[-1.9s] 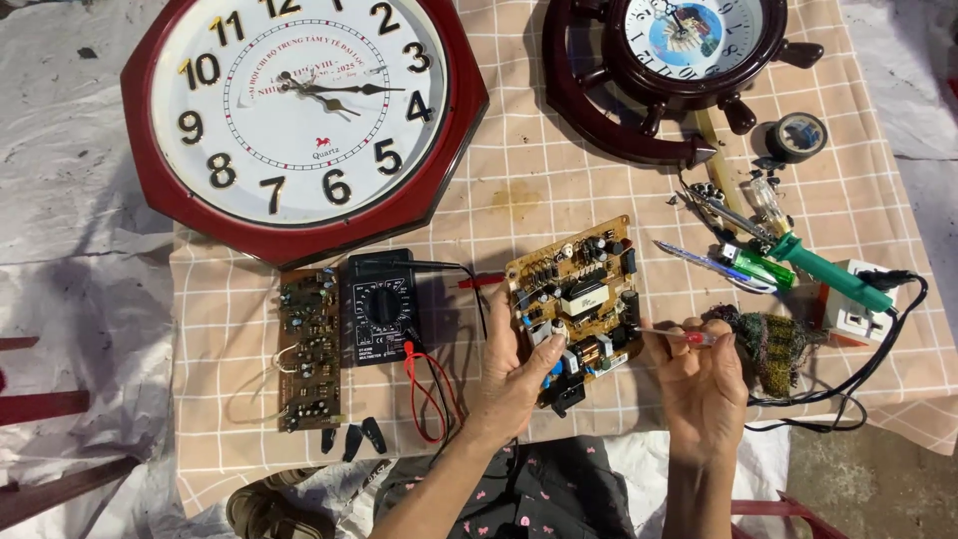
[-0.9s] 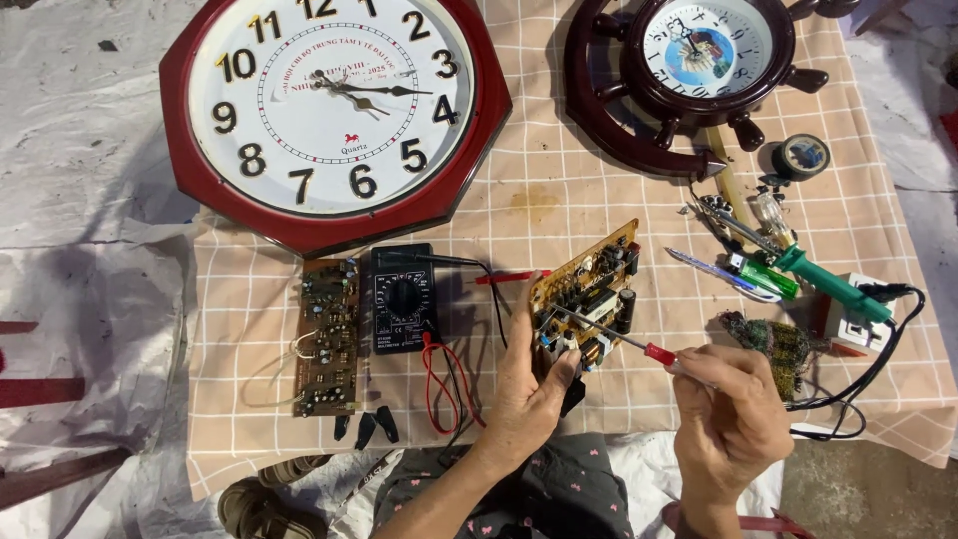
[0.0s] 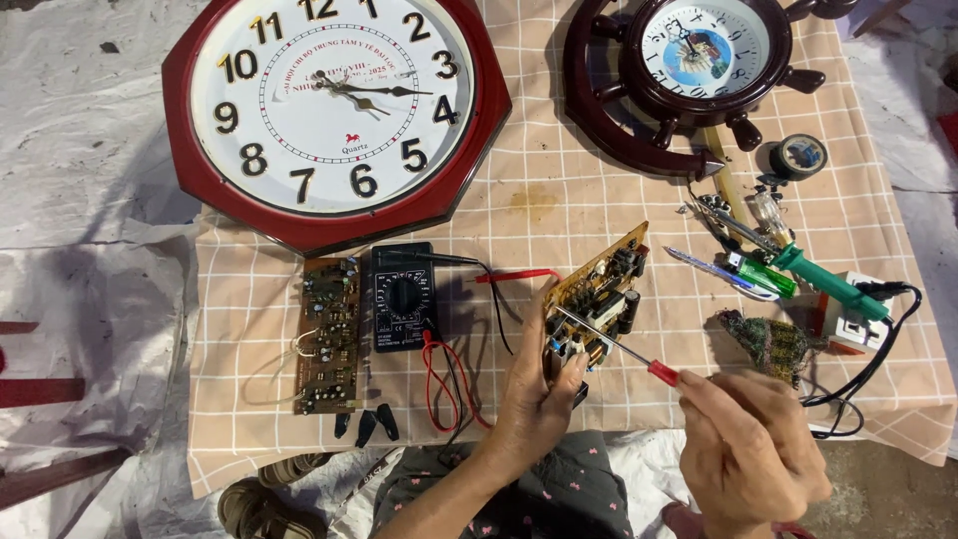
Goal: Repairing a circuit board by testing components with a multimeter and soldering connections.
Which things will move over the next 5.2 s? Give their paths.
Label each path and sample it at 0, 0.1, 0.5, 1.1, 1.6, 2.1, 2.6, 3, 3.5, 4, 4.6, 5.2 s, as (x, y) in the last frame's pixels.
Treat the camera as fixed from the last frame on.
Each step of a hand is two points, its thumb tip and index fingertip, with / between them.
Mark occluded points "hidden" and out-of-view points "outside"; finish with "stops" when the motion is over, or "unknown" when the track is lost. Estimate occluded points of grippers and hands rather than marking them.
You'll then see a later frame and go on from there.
screwdriver with clear and red handle: (654, 367) (657, 373) (660, 372) (653, 361) (654, 358) (665, 359) (671, 362) (674, 364) (664, 364) (684, 367) (685, 369) (681, 376)
left hand: (578, 355)/(550, 280) (581, 359)/(554, 281) (582, 356)/(557, 280) (574, 356)/(541, 275) (570, 359)/(548, 271) (580, 355)/(554, 275) (582, 363)/(560, 275) (583, 358)/(559, 282) (584, 356)/(554, 276) (592, 365)/(570, 288) stops
right hand: (686, 394)/(695, 379) (690, 404)/(701, 379) (672, 394)/(684, 394) (662, 381)/(680, 388) (664, 371)/(682, 381) (674, 383)/(717, 365) (682, 396)/(721, 356) (674, 391)/(716, 347) (684, 381)/(694, 394) (716, 392)/(725, 358) (703, 386)/(742, 378) (699, 393)/(717, 383)

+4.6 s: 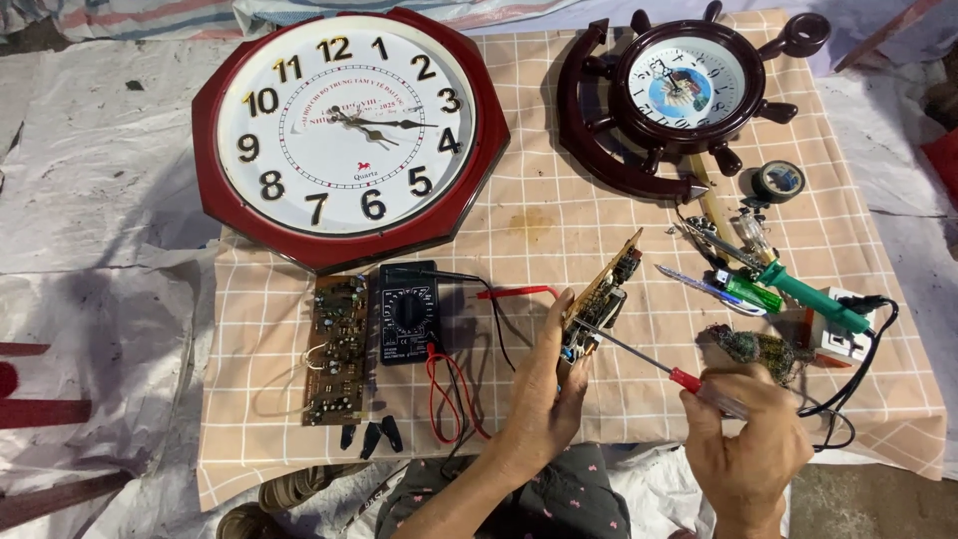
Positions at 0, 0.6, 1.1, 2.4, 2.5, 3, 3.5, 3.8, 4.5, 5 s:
tan power supply circuit board: (602, 302) (602, 302) (596, 303) (602, 303) (600, 302) (598, 301) (599, 306) (594, 308) (556, 307) (547, 307)
screwdriver with clear and red handle: (674, 373) (670, 380) (669, 371) (677, 376) (671, 382) (665, 372) (664, 377) (653, 380) (593, 362) (659, 341)
left hand: (583, 362)/(561, 296) (582, 365)/(563, 295) (578, 361)/(556, 295) (582, 363)/(566, 298) (582, 373)/(563, 296) (582, 366)/(560, 296) (583, 369)/(559, 298) (577, 368)/(552, 294) (542, 350)/(512, 280) (535, 338)/(490, 280)
right hand: (690, 389)/(726, 380) (686, 394)/(704, 387) (676, 405)/(701, 364) (677, 401)/(702, 367) (684, 397)/(696, 403) (680, 405)/(713, 370) (695, 391)/(704, 392) (675, 400)/(706, 399) (606, 387)/(634, 360) (691, 351)/(685, 353)

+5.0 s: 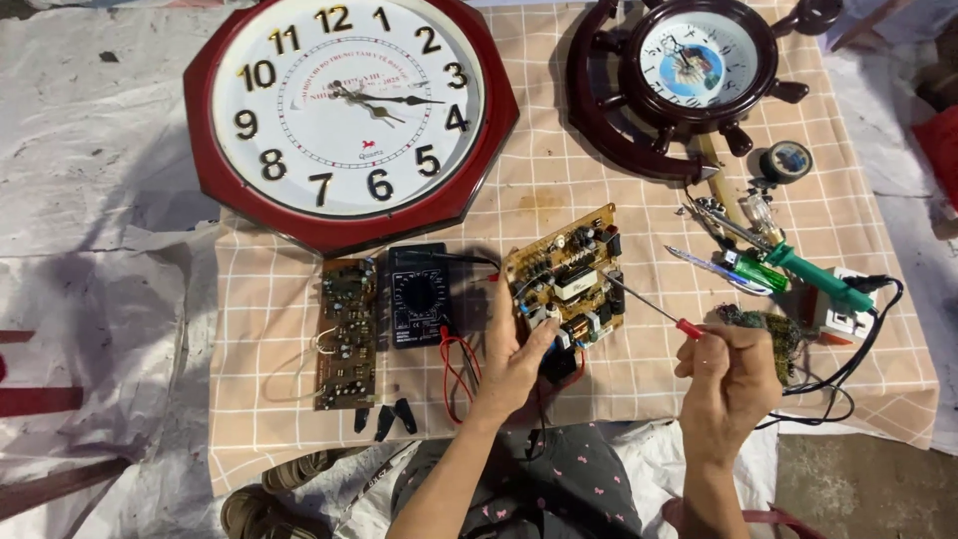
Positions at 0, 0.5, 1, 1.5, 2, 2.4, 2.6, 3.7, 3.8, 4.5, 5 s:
tan power supply circuit board: (567, 290) (589, 300) (586, 304) (588, 305) (586, 306) (585, 305) (585, 305) (589, 329) (592, 334) (604, 355) (570, 333)
screwdriver with clear and red handle: (681, 323) (678, 311) (685, 323) (672, 319) (660, 320) (690, 319) (714, 308) (684, 232) (658, 234) (692, 236) (756, 235)
left hand: (556, 321)/(508, 263) (571, 332)/(518, 276) (567, 338)/(516, 281) (572, 342)/(522, 278) (570, 340)/(520, 280) (573, 338)/(531, 275) (573, 338)/(530, 275) (543, 342)/(501, 285) (545, 347)/(507, 287) (563, 360)/(527, 296) (528, 349)/(490, 290)
right hand: (715, 333)/(706, 335) (707, 314)/(692, 331) (721, 324)/(704, 340) (702, 320)/(684, 336) (690, 319)/(675, 334) (702, 326)/(700, 333) (731, 310)/(718, 323) (715, 239)/(690, 242) (704, 247)/(686, 247) (708, 240)/(699, 256) (787, 241)/(776, 255)

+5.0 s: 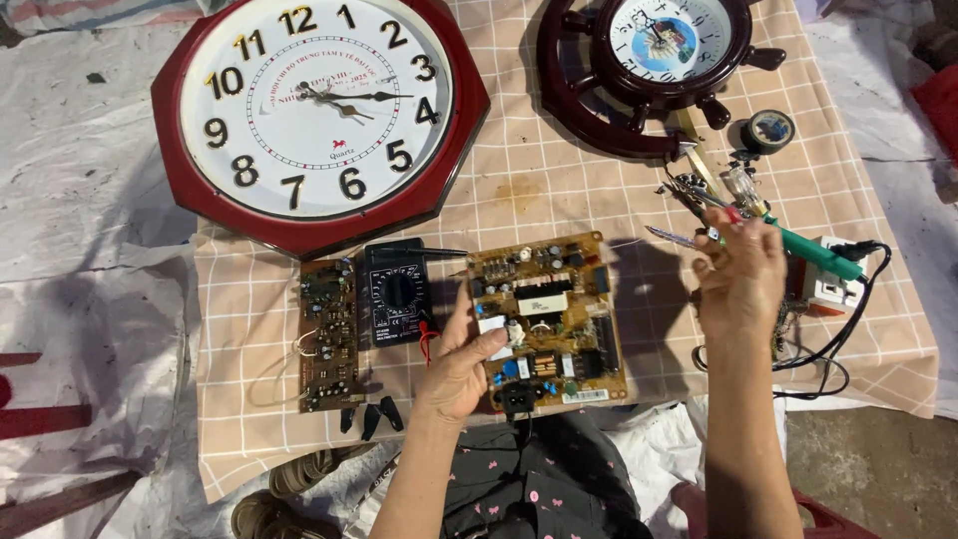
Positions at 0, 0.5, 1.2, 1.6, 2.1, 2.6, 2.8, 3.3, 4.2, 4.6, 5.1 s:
tan power supply circuit board: (546, 322) (529, 309) (528, 306) (526, 303) (529, 301) (529, 302) (528, 303) (527, 302) (527, 301) (521, 300) (531, 299)
screwdriver with clear and red handle: (728, 210) (670, 318) (627, 334) (620, 339) (607, 340) (624, 341) (623, 342) (603, 348) (625, 341) (610, 345) (606, 359)
left hand: (504, 340)/(465, 284) (499, 328)/(449, 280) (502, 331)/(449, 279) (503, 328)/(449, 280) (507, 330)/(452, 280) (506, 330)/(455, 283) (506, 332)/(452, 284) (503, 331)/(448, 284) (503, 329)/(451, 279) (498, 327)/(445, 282) (494, 322)/(454, 287)
right hand: (758, 214)/(748, 229) (703, 322)/(699, 328) (649, 345)/(654, 335) (643, 348)/(648, 340) (630, 342)/(633, 344) (649, 344)/(650, 351) (647, 349)/(652, 350) (623, 356)/(632, 355) (645, 352)/(651, 347) (634, 350)/(632, 354) (627, 366)/(628, 362)

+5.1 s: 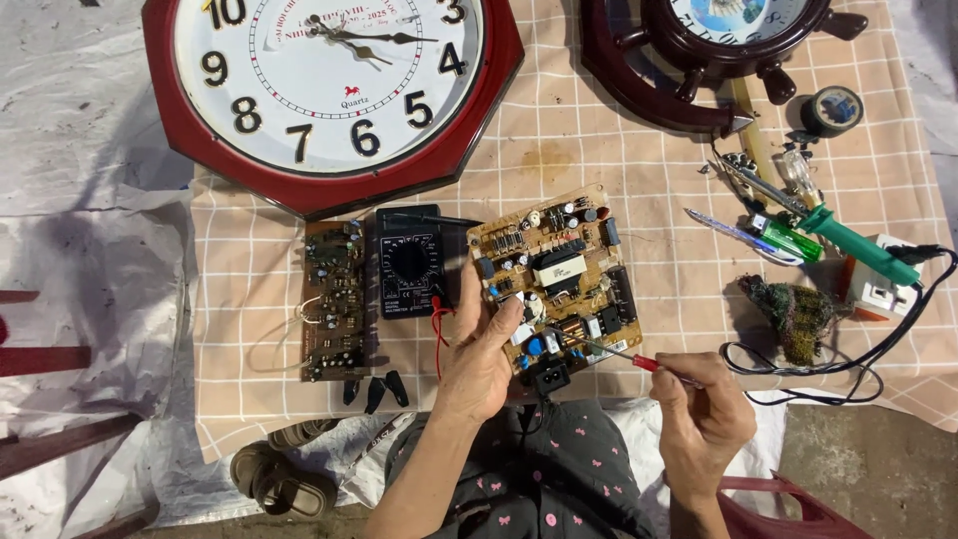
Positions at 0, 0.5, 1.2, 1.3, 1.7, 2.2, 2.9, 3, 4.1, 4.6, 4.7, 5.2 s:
screwdriver with clear and red handle: (636, 359) (622, 353) (630, 361) (634, 360) (628, 370) (624, 362) (612, 359) (612, 363) (616, 364) (612, 360) (617, 358) (621, 368)
left hand: (515, 308)/(471, 264) (519, 311)/(478, 269) (523, 319)/(479, 270) (525, 321)/(483, 269) (533, 318)/(491, 263) (524, 316)/(484, 260) (513, 314)/(473, 266) (515, 315)/(473, 266) (517, 316)/(474, 270) (512, 313)/(468, 266) (515, 318)/(471, 270) (516, 324)/(471, 273)
right hand: (661, 369)/(661, 364) (646, 361)/(649, 359) (656, 368)/(659, 362) (657, 370)/(669, 365) (678, 381)/(678, 385) (650, 382)/(690, 382) (676, 390)/(700, 374) (688, 395)/(701, 388) (678, 400)/(685, 375) (681, 385)/(685, 379) (685, 371)/(695, 383) (692, 392)/(704, 405)

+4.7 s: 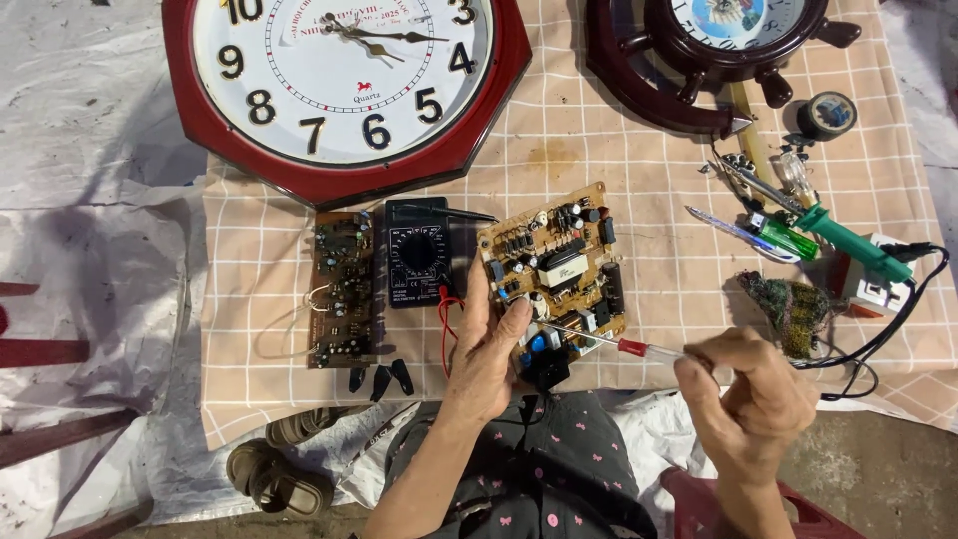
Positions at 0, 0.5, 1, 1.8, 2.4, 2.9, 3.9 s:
tan power supply circuit board: (554, 281) (558, 286) (552, 299) (581, 274) (587, 245) (588, 233) (609, 210)
screwdriver with clear and red handle: (621, 344) (625, 358) (625, 386) (674, 367) (673, 303) (748, 244) (688, 244)
left hand: (522, 304)/(478, 261) (522, 311)/(478, 264) (516, 322)/(472, 260) (545, 293)/(498, 242) (557, 255)/(509, 212) (559, 229)/(508, 207) (600, 174)/(544, 171)
right hand: (687, 355)/(696, 367) (694, 375)/(705, 389) (706, 387)/(699, 400) (710, 376)/(706, 372) (716, 335)/(717, 325) (765, 292)/(774, 296) (678, 287)/(693, 291)

